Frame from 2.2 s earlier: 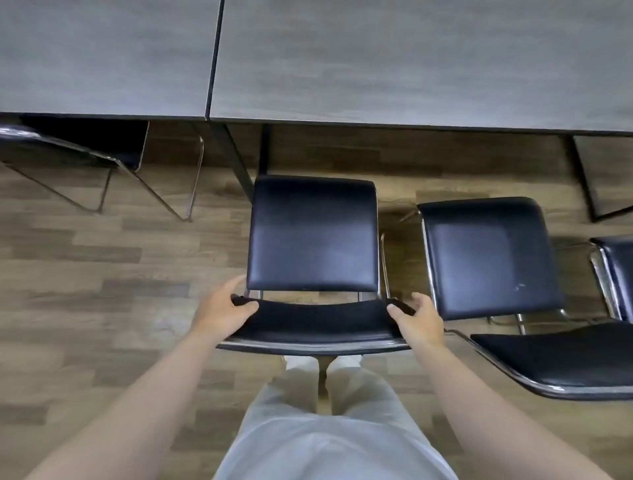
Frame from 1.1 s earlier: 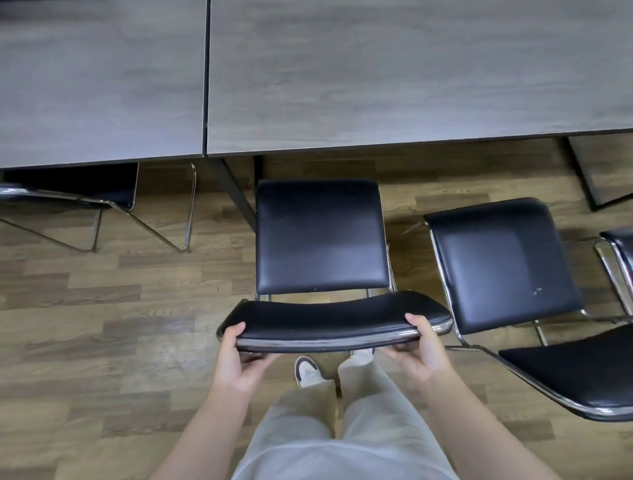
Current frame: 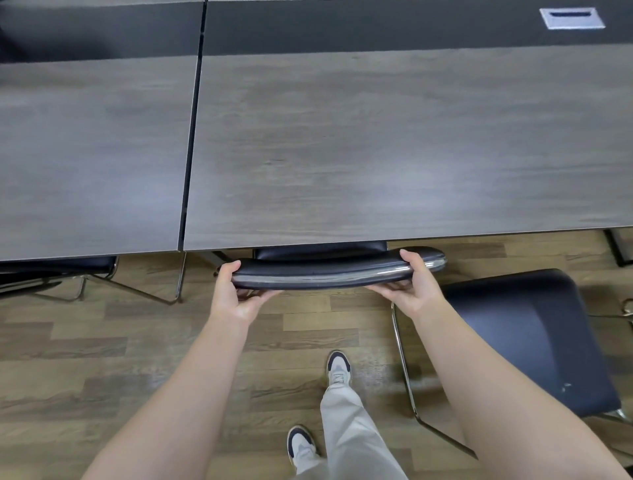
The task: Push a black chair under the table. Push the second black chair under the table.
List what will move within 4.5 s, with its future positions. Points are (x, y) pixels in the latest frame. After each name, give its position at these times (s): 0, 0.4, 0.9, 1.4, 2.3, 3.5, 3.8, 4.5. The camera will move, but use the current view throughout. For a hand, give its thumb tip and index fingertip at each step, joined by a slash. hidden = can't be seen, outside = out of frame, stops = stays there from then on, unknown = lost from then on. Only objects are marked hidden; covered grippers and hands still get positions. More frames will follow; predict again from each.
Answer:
black chair with chrome frame: (539, 351) (539, 351) (539, 351) (539, 351) (539, 351) (540, 390) (545, 392) (531, 337)
left hand: (249, 258)/(249, 266) (250, 243)/(252, 252) (258, 253)/(260, 264) (355, 366)/(350, 360) outside outside outside (593, 453)/(584, 456)
right hand: (392, 252)/(394, 257) (389, 238)/(391, 244) (401, 243)/(403, 251) (530, 394)/(517, 378) outside outside outside outside

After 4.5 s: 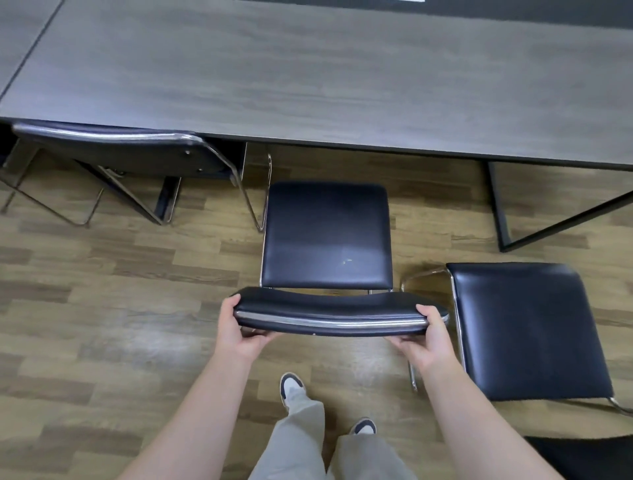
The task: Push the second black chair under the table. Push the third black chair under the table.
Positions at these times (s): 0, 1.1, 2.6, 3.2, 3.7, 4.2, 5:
black chair with chrome frame: (331, 262) (340, 194) (342, 167) stops
black chair with chrome frame: (539, 356) (539, 356) (539, 356) (539, 356) (539, 356) (489, 353) (489, 328)
left hand: (247, 292)/(254, 302) (269, 161)/(274, 177) (281, 151)/(278, 170) (402, 294)/(396, 299) (577, 447)/(543, 433) outside (604, 439)/(598, 439)
right hand: (408, 305)/(406, 309) (403, 171)/(404, 180) (435, 180)/(427, 196) outside/(597, 381) outside outside outside

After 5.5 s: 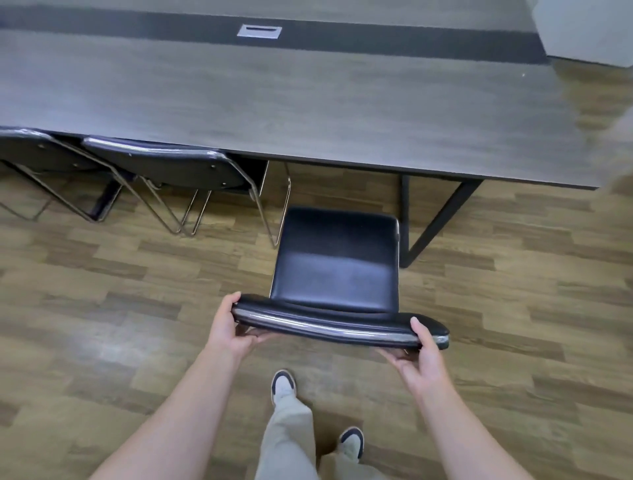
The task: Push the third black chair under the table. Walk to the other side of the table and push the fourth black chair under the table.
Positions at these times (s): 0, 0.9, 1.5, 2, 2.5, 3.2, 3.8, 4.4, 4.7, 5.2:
black chair with chrome frame: (338, 282) (333, 203) (338, 184) (336, 177) (345, 172) stops
left hand: (250, 290)/(253, 300) (263, 167)/(265, 179) (272, 142)/(274, 152) (271, 143)/(271, 156) (318, 50)/(316, 39) outside outside outside outside outside
right hand: (402, 317)/(401, 323) (383, 193)/(385, 202) (385, 161)/(387, 171) (387, 160)/(389, 175) (448, 95)/(450, 97) outside outside outside outside outside

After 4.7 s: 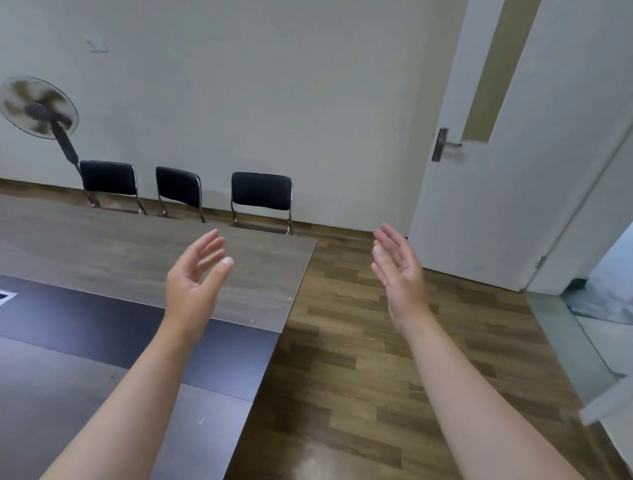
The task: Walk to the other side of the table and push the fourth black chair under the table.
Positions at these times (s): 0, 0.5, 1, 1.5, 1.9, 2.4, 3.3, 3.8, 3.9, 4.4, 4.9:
left hand: (229, 259)/(220, 230) (267, 197)/(258, 180) (270, 153)/(261, 144) (281, 149)/(272, 142) (278, 145)/(267, 143) (249, 156)/(240, 155) (256, 159)/(251, 163) (273, 154)/(271, 160) (273, 160)/(272, 164) (281, 181)/(288, 189) (279, 182)/(280, 187)
right hand: (373, 246)/(379, 224) (372, 181)/(375, 169) (344, 145)/(346, 136) (324, 132)/(321, 129) (303, 129)/(298, 127) (259, 136)/(253, 136) (226, 156)/(218, 156) (231, 158)/(224, 158) (232, 161)/(225, 160) (239, 176)/(235, 183) (240, 180)/(240, 184)

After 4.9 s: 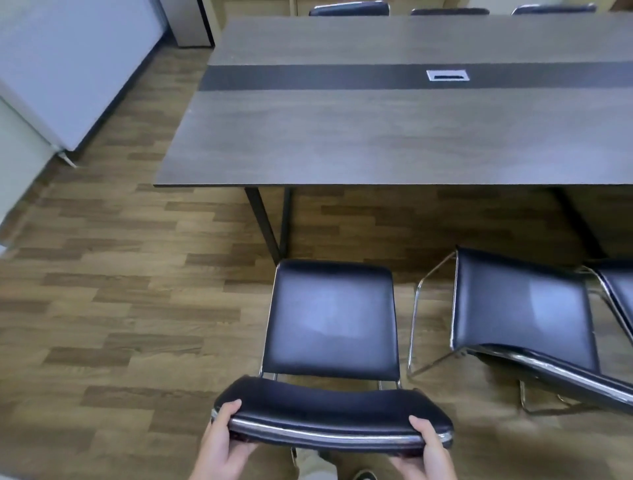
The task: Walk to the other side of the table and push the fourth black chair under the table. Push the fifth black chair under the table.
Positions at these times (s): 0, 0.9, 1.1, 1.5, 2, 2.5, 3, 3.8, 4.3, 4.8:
black chair with chrome frame: (331, 354) (361, 257) (367, 244) (375, 223) (379, 213) (381, 211) (381, 207) (376, 200) stops
left hand: (247, 405)/(248, 396) (309, 256)/(302, 263) (319, 231)/(313, 241) (331, 199)/(325, 208) (333, 182)/(330, 189) (332, 180)/(327, 190) (330, 175)/(327, 188) (468, 246)/(464, 253) (534, 332)/(495, 335) (555, 353)/(549, 361)
right hand: (402, 419)/(400, 419) (424, 257)/(425, 260) (429, 232)/(430, 236) (431, 198)/(433, 201) (431, 180)/(433, 185) (430, 183)/(433, 187) (431, 180)/(432, 187) (602, 259)/(605, 264) outside outside

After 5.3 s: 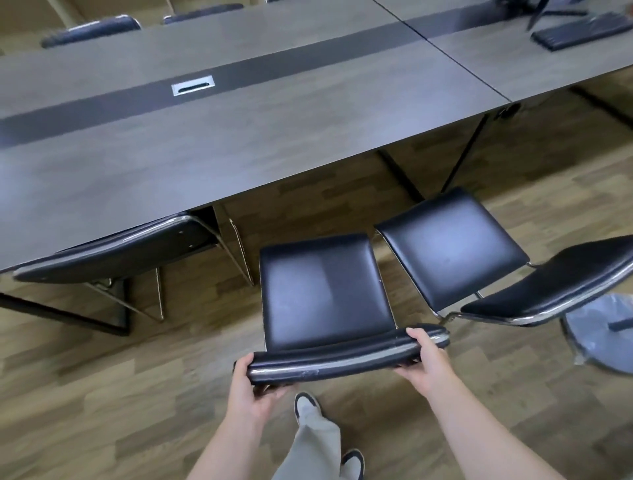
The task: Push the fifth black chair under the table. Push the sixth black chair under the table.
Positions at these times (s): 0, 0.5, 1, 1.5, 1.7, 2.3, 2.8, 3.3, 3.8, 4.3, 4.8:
black chair with chrome frame: (331, 315) (317, 273) (304, 246) (302, 220) (301, 214) (301, 209) (294, 205) (281, 200) stops
black chair with chrome frame: (485, 265) (485, 265) (485, 265) (485, 265) (485, 265) (485, 265) (485, 265) (485, 265) (485, 265) (470, 267) (471, 274)
left hand: (259, 349)/(266, 357) (257, 295)/(261, 301) (248, 251)/(252, 261) (238, 208)/(242, 221) (237, 193)/(242, 208) (237, 182)/(240, 192) (242, 189)/(241, 212) (329, 222)/(323, 235) (473, 268)/(455, 279) (519, 290)/(517, 298) (522, 289)/(513, 293)
right hand: (400, 332)/(409, 334) (378, 270)/(387, 277) (356, 222)/(363, 227) (335, 167)/(350, 186) (336, 170)/(344, 178) (331, 161)/(340, 167) (344, 159)/(355, 170) (460, 205)/(460, 208) outside/(630, 246) outside (612, 239)/(607, 243)

